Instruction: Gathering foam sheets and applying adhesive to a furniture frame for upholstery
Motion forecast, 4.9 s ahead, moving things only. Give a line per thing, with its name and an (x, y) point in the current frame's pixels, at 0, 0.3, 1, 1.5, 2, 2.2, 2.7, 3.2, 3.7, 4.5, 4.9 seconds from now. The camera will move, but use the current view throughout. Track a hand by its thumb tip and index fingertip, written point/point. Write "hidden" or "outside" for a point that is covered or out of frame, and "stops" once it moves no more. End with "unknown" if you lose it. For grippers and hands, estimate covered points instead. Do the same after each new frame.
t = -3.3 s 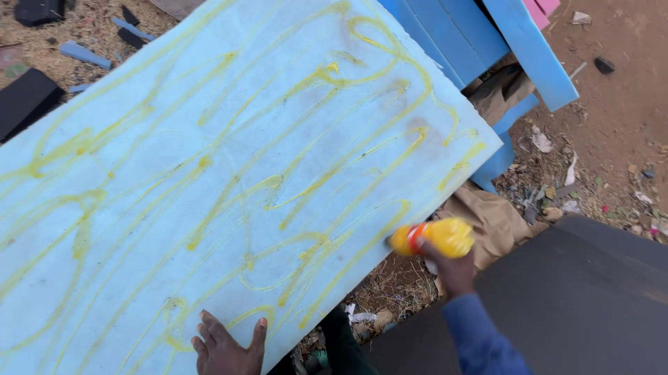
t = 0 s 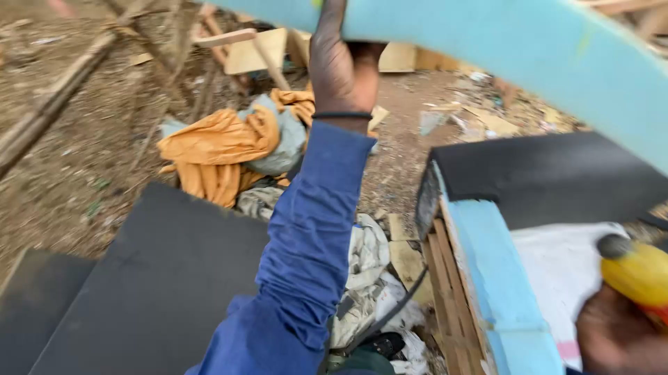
yellow glue bottle: (639, 276) (462, 182) (496, 182) (645, 325) outside outside (648, 372) (583, 306) (542, 241) (526, 299) (526, 295)
large blue foam sheet with glue lines: (470, 42) (167, 93) (463, 205) stops
left hand: outside (185, 129)/(176, 110) (277, 289)/(272, 299) (453, 241)/(465, 226) (493, 265)/(509, 243) (539, 299)/(535, 272) (538, 307)/(535, 289) (555, 297)/(549, 281) (517, 225)/(513, 220) (516, 229)/(511, 223) (522, 225)/(513, 222)
right hand: (657, 268)/(653, 238) (496, 177)/(475, 176) (524, 201)/(508, 207) outside outside outside outside (560, 319)/(558, 322) (527, 251)/(522, 256) (524, 301)/(526, 328) (491, 300)/(502, 305)

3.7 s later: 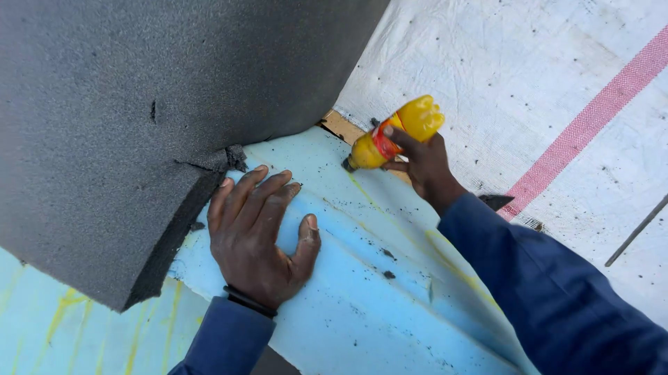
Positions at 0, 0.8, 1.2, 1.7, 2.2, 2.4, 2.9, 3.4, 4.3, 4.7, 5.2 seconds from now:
yellow glue bottle: (395, 134) (448, 200) (443, 197) (443, 197) (443, 197) (443, 197) (443, 197) (443, 197) (505, 93) (359, 136) (360, 112)
black foam wedge offcut: (496, 201) (496, 201) (496, 201) (496, 201) (496, 201) (475, 210) (525, 187) (506, 178) (541, 150) (553, 140) (553, 140)
small black foam chunk: (387, 159) (387, 159) (387, 159) (385, 161) (502, 180) (531, 186) (627, 205) stops
thin black foam scraps: (385, 135) (385, 135) (385, 135) (375, 132) (492, 167) (545, 148) outside stops
right hand: (392, 133)/(394, 127) (448, 169)/(473, 185) (410, 186)/(428, 171) (395, 167)/(391, 166) (503, 191)/(496, 167) (495, 223)/(480, 205) (630, 138)/(653, 120) (516, 181)/(531, 161) (480, 118)/(519, 77) (373, 134)/(387, 114) (364, 112)/(375, 106)

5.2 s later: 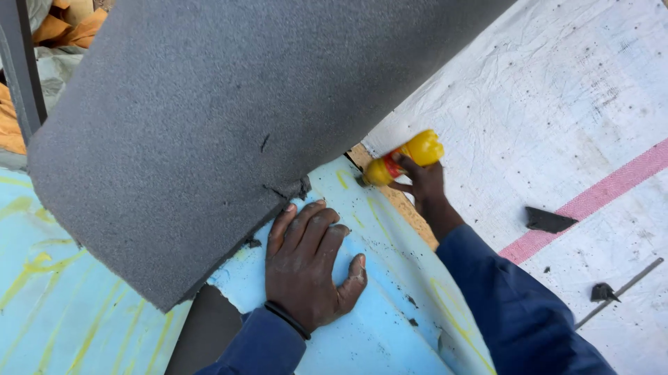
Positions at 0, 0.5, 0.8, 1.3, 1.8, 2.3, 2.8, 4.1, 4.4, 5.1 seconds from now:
yellow glue bottle: (402, 160) (396, 150) (428, 193) (474, 250) (514, 303) (516, 331) outside outside outside outside
left hand: (363, 256)/(351, 227) (365, 256)/(350, 229) (363, 256)/(347, 228) (345, 251)/(337, 236) (339, 249)/(333, 237) (336, 247)/(328, 236) (294, 268)/(295, 252) (246, 175)/(236, 147) (217, 185)/(221, 157) (341, 374)/(351, 353)
right hand: (397, 156)/(405, 151) (396, 151)/(405, 146) (432, 188)/(431, 183) (475, 235)/(469, 220) (507, 288)/(506, 264) (493, 306)/(495, 277) (464, 346)/(492, 313) outside/(354, 340) outside/(345, 332) outside

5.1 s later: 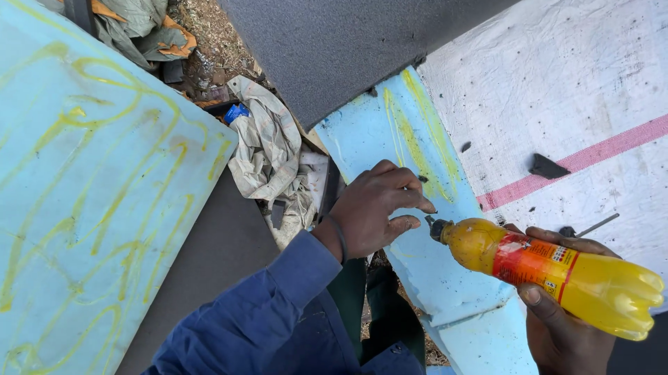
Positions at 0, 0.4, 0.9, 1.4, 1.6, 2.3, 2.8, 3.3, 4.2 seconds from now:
yellow glue bottle: (548, 273) (539, 270) (419, 165) (382, 162) (459, 283) (583, 366) (582, 258) (501, 288) outside
left hand: (421, 222)/(433, 206) (419, 219)/(422, 213) (314, 7)/outside (365, 20)/outside (359, 18)/outside (339, 53)/(282, 12) (351, 55)/(290, 12) (369, 139)/(325, 99) (341, 225)/(357, 227)
right hand: (530, 291)/(571, 245) (516, 293)/(560, 249) (382, 185)/(434, 141) (351, 186)/(390, 141) (428, 288)/(454, 247) (564, 352)/(599, 350) (561, 255)/(587, 250) (479, 286)/(516, 271) outside

